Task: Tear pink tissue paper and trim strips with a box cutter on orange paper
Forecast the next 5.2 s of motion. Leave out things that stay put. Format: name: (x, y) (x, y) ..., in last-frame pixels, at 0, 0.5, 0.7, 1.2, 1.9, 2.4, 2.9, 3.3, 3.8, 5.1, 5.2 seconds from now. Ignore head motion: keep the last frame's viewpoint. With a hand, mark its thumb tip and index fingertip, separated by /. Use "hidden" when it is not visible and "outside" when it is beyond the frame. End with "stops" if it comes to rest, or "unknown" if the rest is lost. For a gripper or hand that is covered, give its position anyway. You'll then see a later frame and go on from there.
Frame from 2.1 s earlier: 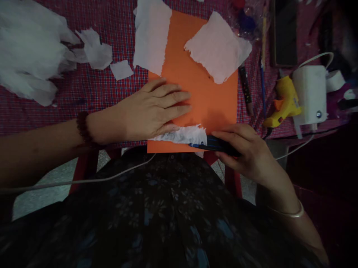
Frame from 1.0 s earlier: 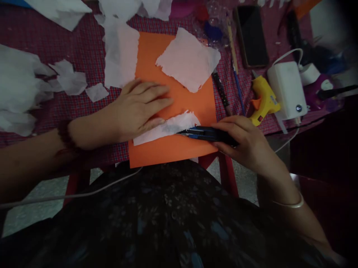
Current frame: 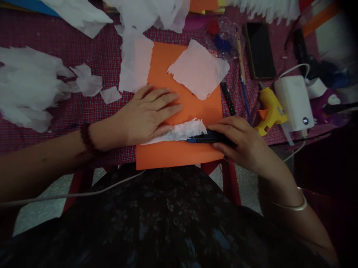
blue and black box cutter: (208, 138) (206, 143) (207, 149) (207, 144) (203, 153) (203, 148) (201, 148) (191, 150) (192, 155) (179, 153) (180, 155)
narrow ragged pink tissue strip: (175, 132) (175, 134) (177, 133) (177, 135) (176, 136) (172, 138) (172, 138) (175, 138) (171, 139) stops
left hand: (172, 125)/(180, 107) (187, 123)/(193, 108) (188, 123)/(193, 107) (191, 127)/(194, 107) (188, 126)/(192, 109) (185, 115)/(190, 107) (170, 125)/(179, 109) (169, 126)/(179, 109) (168, 126)/(181, 110) (175, 130)/(185, 113) (174, 130)/(184, 113)
right hand: (213, 142)/(204, 129) (212, 150)/(204, 134) (215, 158)/(209, 141) (214, 151)/(206, 135) (212, 162)/(207, 145) (210, 154)/(205, 141) (208, 151)/(200, 138) (197, 155)/(192, 142) (203, 165)/(195, 149) (188, 161)/(181, 146) (190, 164)/(182, 148)

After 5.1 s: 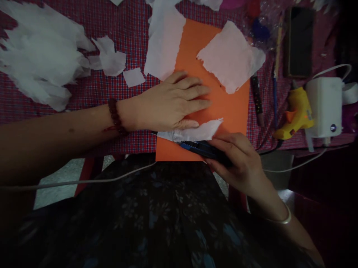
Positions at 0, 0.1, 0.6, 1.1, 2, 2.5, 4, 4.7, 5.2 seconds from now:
blue and black box cutter: (200, 148) (200, 150) (200, 158) (210, 159) (202, 153) (206, 153) (236, 111) (253, 111) (242, 116)
narrow ragged pink tissue strip: (189, 133) (191, 134) (192, 135) (191, 134) (191, 134) (191, 134) (202, 133) (192, 132) outside
left hand: (197, 123)/(208, 106) (197, 123)/(207, 106) (196, 125)/(208, 109) (200, 120)/(206, 109) (198, 122)/(206, 108) (198, 122)/(206, 108) (187, 146)/(176, 143) (178, 142)/(174, 142) (160, 11)/outside
right hand: (207, 157)/(205, 141) (208, 160)/(206, 143) (213, 169)/(209, 154) (219, 172)/(219, 156) (213, 164)/(211, 148) (214, 162)/(211, 147) (235, 130)/(232, 113) (258, 133)/(242, 112) (243, 130)/(237, 113)

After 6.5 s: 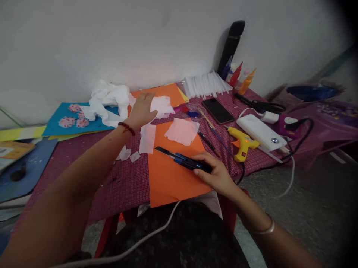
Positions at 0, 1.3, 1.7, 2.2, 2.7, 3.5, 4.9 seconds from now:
blue and black box cutter: (185, 161) (194, 157) stops
rectangular pink tissue sheet: (147, 139) (177, 161) (169, 171) (169, 169) (167, 169) (168, 177) (169, 182)
thin torn pale tissue piece: hidden (171, 140) (171, 148) (162, 137) (126, 130) stops
left hand: (155, 114)/(157, 99) (180, 174)/(182, 170) (159, 163)/(169, 153) (156, 143)/(156, 145) (136, 153)/(137, 142) (154, 189)/(158, 185) (151, 182)/(145, 192)
right hand: (192, 170)/(191, 161) (187, 174)/(182, 149) (190, 175)/(181, 162) (190, 178)/(183, 171) (184, 176)/(180, 167) (187, 180)/(183, 181) (188, 178)/(190, 182)

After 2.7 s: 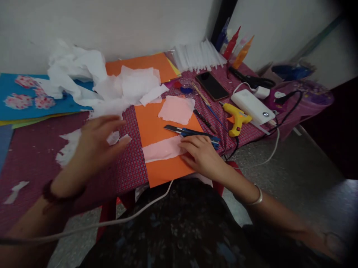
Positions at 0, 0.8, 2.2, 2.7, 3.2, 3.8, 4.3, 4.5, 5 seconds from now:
rectangular pink tissue sheet: (164, 150) (166, 157) (167, 162) (168, 162) (166, 160) (166, 161) (164, 161) (164, 161) (173, 156)
left hand: (127, 134)/(126, 123) (153, 170)/(157, 166) (149, 163)/(143, 174) (144, 163)/(147, 159) (143, 163)/(151, 156) (142, 164)/(147, 155) (164, 195)/(159, 169) (144, 200)/(149, 179) (176, 151)/(174, 149)
right hand: (183, 154)/(178, 147) (186, 158)/(182, 159) (186, 156)/(189, 160) (190, 154)/(186, 150) (190, 156)/(181, 149) (187, 179)/(179, 154) (188, 176)/(181, 155) (189, 175)/(181, 156) (204, 143)/(197, 132)

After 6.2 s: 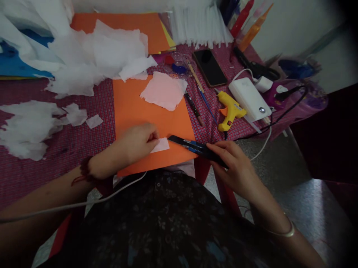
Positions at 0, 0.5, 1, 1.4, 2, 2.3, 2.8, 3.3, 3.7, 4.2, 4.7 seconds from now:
blue and black box cutter: (198, 148) (198, 151) (197, 153) (197, 152) (197, 153) (198, 151) (196, 150) (198, 152) (197, 155) (191, 154) (191, 152)
rectangular pink tissue sheet: (147, 147) (141, 150) (140, 149) (139, 149) (140, 150) (140, 150) (140, 150) (140, 149) (140, 149) (142, 150) (146, 153)
left hand: (155, 140)/(154, 143) (155, 145)/(158, 146) (153, 147)/(157, 149) (155, 147)/(157, 151) (155, 147)/(159, 144) (156, 147)/(159, 145) (157, 148)/(161, 142) (159, 150)/(158, 149) (159, 153)/(163, 151) (158, 154)/(166, 150) (143, 171)/(150, 154)
right hand: (213, 159)/(203, 145) (212, 160)/(203, 145) (216, 163)/(206, 149) (214, 161)/(205, 150) (214, 163)/(205, 150) (216, 160)/(210, 148) (216, 157)/(207, 146) (217, 161)/(207, 148) (216, 163)/(206, 151) (208, 160)/(196, 150) (210, 157)/(196, 146)

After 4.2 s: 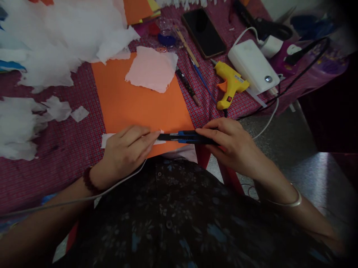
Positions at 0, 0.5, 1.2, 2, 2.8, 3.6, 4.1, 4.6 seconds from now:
blue and black box cutter: (187, 138) (188, 135) (189, 135) (188, 142) (180, 120) (190, 132) (186, 131) (190, 142)
rectangular pink tissue sheet: (134, 139) (139, 142) (134, 141) (135, 143) (138, 134) (140, 136) (142, 140) (143, 141)
left hand: (151, 141)/(160, 136) (139, 160)/(143, 142) (150, 137)/(154, 135) (145, 148)/(154, 137) (153, 130)/(155, 118) (136, 135)/(155, 123) (152, 160)/(164, 130) (156, 160)/(165, 129)
right hand: (207, 142)/(192, 132) (208, 138)/(191, 128) (209, 138)/(193, 129) (207, 146)/(192, 137) (201, 124)/(184, 113) (208, 135)/(194, 127) (204, 135)/(189, 126) (211, 148)/(195, 135)

